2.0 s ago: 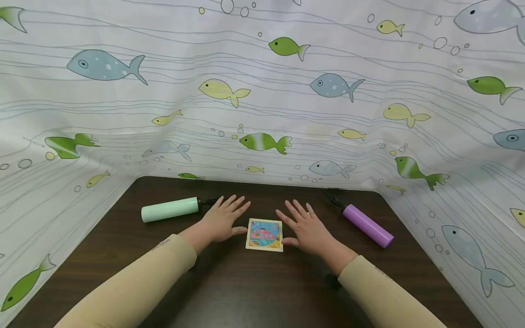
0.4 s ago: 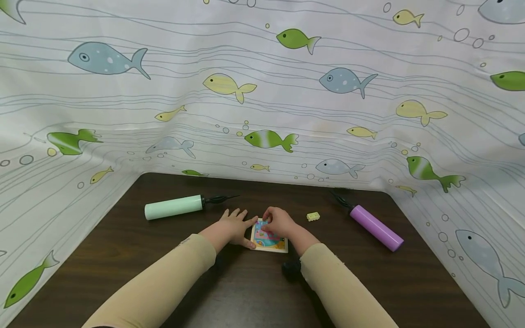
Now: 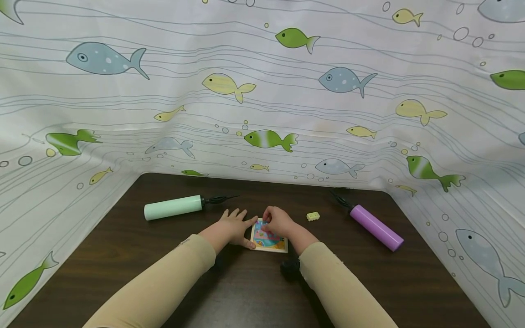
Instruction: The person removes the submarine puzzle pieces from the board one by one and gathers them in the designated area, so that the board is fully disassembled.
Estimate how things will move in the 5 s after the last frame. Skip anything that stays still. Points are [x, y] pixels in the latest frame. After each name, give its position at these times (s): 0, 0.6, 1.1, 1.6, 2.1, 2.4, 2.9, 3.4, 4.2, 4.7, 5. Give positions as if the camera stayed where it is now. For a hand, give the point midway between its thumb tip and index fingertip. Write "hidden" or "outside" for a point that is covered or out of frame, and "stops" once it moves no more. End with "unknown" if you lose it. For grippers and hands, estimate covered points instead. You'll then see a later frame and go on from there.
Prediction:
blue and pink corner puzzle piece: [261, 224] [260, 225] [261, 224] [261, 223] [267, 221] [290, 223] [305, 234] stops
right hand: [258, 226] [257, 226] [257, 226] [258, 223] [264, 218] [288, 219] [304, 230] [304, 227] [289, 226] [267, 227] [266, 227]

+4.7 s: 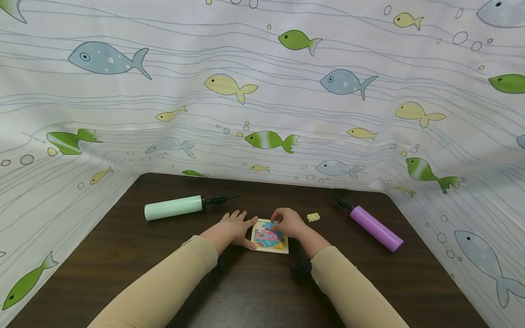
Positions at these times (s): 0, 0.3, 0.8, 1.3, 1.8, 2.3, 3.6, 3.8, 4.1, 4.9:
blue edge puzzle piece: [270, 226] [270, 226] [270, 225] [269, 224] [270, 224] [291, 225] [326, 235] stops
right hand: [267, 228] [266, 227] [266, 227] [267, 226] [269, 223] [290, 223] [324, 229] [315, 224] [294, 221] [273, 230]

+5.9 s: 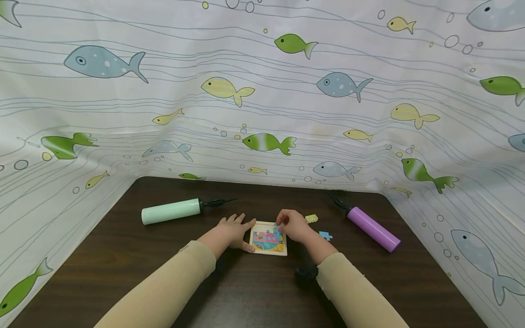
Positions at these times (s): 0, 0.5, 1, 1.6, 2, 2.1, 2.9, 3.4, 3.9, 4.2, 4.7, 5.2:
light blue corner puzzle piece: [279, 229] [292, 224] [335, 232] [344, 240] stops
pink and blue edge puzzle piece: [258, 237] [258, 237] [258, 237] [258, 237] [258, 237] [258, 237] [258, 237] [258, 237] [257, 237] [258, 236] [260, 234] [283, 231]
right hand: [274, 229] [289, 221] [331, 228] [344, 237] [342, 240] [342, 242] [288, 228] [256, 239] [255, 238] [255, 238] [258, 233] [283, 230]

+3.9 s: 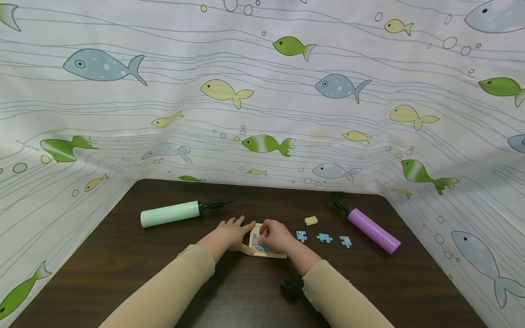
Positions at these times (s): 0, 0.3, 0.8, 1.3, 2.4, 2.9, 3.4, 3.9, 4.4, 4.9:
pink and blue edge puzzle piece: [257, 239] [257, 238] [260, 236] [283, 233] [308, 255] stops
right hand: [254, 240] [254, 240] [257, 235] [282, 232] [306, 247] [286, 238] [266, 239] [265, 240] [265, 239] [267, 236]

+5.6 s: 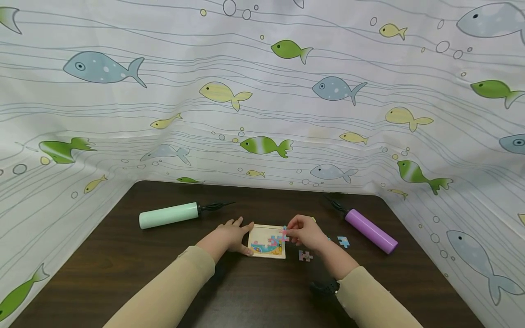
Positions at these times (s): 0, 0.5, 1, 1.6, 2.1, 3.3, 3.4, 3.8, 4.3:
pink cross-shaped puzzle piece: [284, 235] [324, 252] [326, 257] stops
right hand: [283, 232] [322, 249] [325, 254] [301, 237] [274, 241] [274, 239] [274, 239] [274, 238] [276, 235]

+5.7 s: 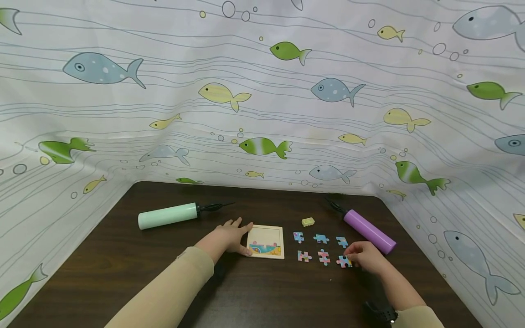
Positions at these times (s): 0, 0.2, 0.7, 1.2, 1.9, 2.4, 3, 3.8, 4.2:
blue and orange corner puzzle piece: [255, 249] [255, 249] [255, 249] [255, 249] [255, 247] [255, 246] [256, 247] [263, 245] [292, 246]
right hand: [344, 258] [347, 259] [335, 247] [285, 237] [253, 250] [252, 251] [253, 250] [260, 245] [289, 249]

